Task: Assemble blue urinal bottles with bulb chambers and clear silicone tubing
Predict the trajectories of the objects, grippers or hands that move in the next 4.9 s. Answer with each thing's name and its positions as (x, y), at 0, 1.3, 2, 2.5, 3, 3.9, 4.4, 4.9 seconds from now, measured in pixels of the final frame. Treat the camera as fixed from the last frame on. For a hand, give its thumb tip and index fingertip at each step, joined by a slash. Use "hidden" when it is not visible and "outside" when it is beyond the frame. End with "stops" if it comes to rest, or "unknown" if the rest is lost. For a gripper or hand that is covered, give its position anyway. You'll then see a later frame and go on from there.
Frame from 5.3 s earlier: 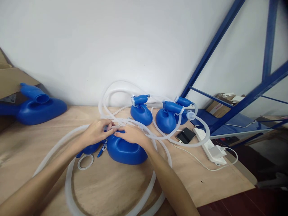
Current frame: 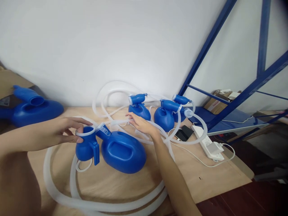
blue bulb chamber with handle: hidden (102, 157) (107, 145) (83, 98) (81, 94) (106, 113) (117, 121) (126, 120)
clear silicone tube: (101, 208) (106, 211) (105, 211) (106, 213) (107, 214) (127, 210) (139, 203) (138, 204)
right hand: (130, 120)/(125, 116) (126, 129)/(120, 120) (130, 122)/(127, 121) (130, 115)/(127, 112) (138, 112)/(133, 103) (156, 108)/(147, 102) (154, 107)/(158, 121) (158, 105)/(162, 120)

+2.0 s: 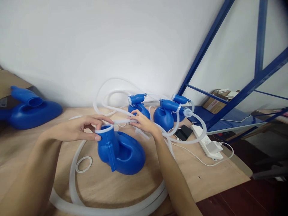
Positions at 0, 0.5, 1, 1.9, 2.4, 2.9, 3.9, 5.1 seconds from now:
blue bulb chamber with handle: (107, 145) (82, 99) (81, 94) (106, 113) (117, 122) (126, 120) (128, 128) (113, 124)
clear silicone tube: (106, 212) (107, 214) (107, 214) (128, 211) (139, 204) (139, 205) (129, 206) (157, 202)
left hand: (103, 136)/(90, 135) (72, 91)/(58, 89) (68, 89)/(58, 73) (108, 124)/(96, 101) (106, 125)/(114, 111) (111, 116)/(120, 100) (135, 131)/(129, 119) (114, 124)/(113, 113)
right hand: (130, 123)/(127, 121) (130, 115)/(127, 112) (138, 112)/(133, 103) (156, 108)/(146, 102) (154, 107)/(158, 121) (157, 105)/(161, 120) (148, 109)/(149, 122) (144, 121)/(141, 111)

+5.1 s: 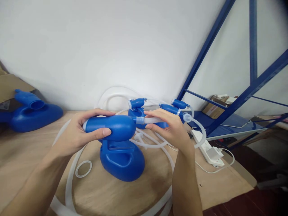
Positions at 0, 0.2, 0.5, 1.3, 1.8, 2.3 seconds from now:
blue bulb chamber with handle: (112, 128) (113, 129) (116, 133) (113, 130) stops
left hand: (114, 128)/(113, 117) (117, 130)/(113, 119) (117, 140)/(115, 121) (112, 135)/(113, 116) (114, 135)/(113, 120) (111, 136)/(111, 119)
right hand: (144, 125)/(141, 115) (146, 122)/(141, 120) (148, 125)/(144, 121) (142, 128)/(138, 118) (140, 126)/(139, 114) (139, 129)/(137, 116)

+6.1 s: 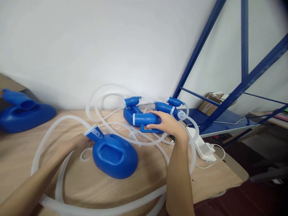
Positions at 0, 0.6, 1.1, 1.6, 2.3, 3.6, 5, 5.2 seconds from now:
blue bulb chamber with handle: (148, 120) (145, 120) (136, 118) (125, 122) (122, 116) (122, 128) (120, 118) (119, 117)
clear silicone tube: (101, 212) (101, 212) (101, 215) (100, 212) (122, 203) (134, 204) (34, 166) (33, 166)
translucent cap with strap: hidden hidden (92, 127) (103, 113) (104, 112) (103, 135) (105, 123) (104, 122)
right hand: (146, 126)/(147, 111) (144, 126)/(145, 111) (134, 127)/(138, 108) (123, 135)/(130, 111) (119, 123)/(124, 106) (121, 142)/(115, 118) (114, 132)/(124, 130) (118, 130)/(122, 130)

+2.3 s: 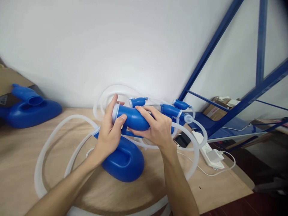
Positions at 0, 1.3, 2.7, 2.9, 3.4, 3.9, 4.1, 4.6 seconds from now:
blue bulb chamber with handle: (133, 119) (135, 131) (132, 121) stops
clear silicone tube: (130, 210) (142, 211) (42, 165) (41, 165) (42, 166) (41, 169) stops
translucent cap with strap: (116, 113) (118, 139) (117, 125) (116, 124) (117, 123) (117, 117) (117, 117) (115, 125)
left hand: (124, 114)/(117, 95) (130, 149)/(142, 131) (129, 127)/(132, 118) (127, 124)/(130, 119) (128, 124)/(130, 121) (126, 124)/(131, 121) (126, 123)/(132, 121) (127, 134)/(132, 121)
right hand: (130, 126)/(135, 108) (132, 146)/(125, 120) (127, 136)/(135, 133) (130, 133)/(133, 133) (134, 129)/(141, 133) (134, 132)/(142, 136) (134, 133)/(143, 137) (131, 126)/(137, 135)

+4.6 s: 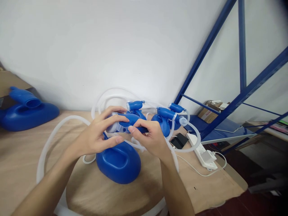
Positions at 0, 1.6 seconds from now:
blue bulb chamber with handle: (130, 121) (105, 142)
clear silicone tube: (40, 169) (101, 206)
left hand: (124, 134)/(129, 122) (99, 147)/(107, 130)
right hand: (128, 127)/(134, 135) (122, 162)/(131, 151)

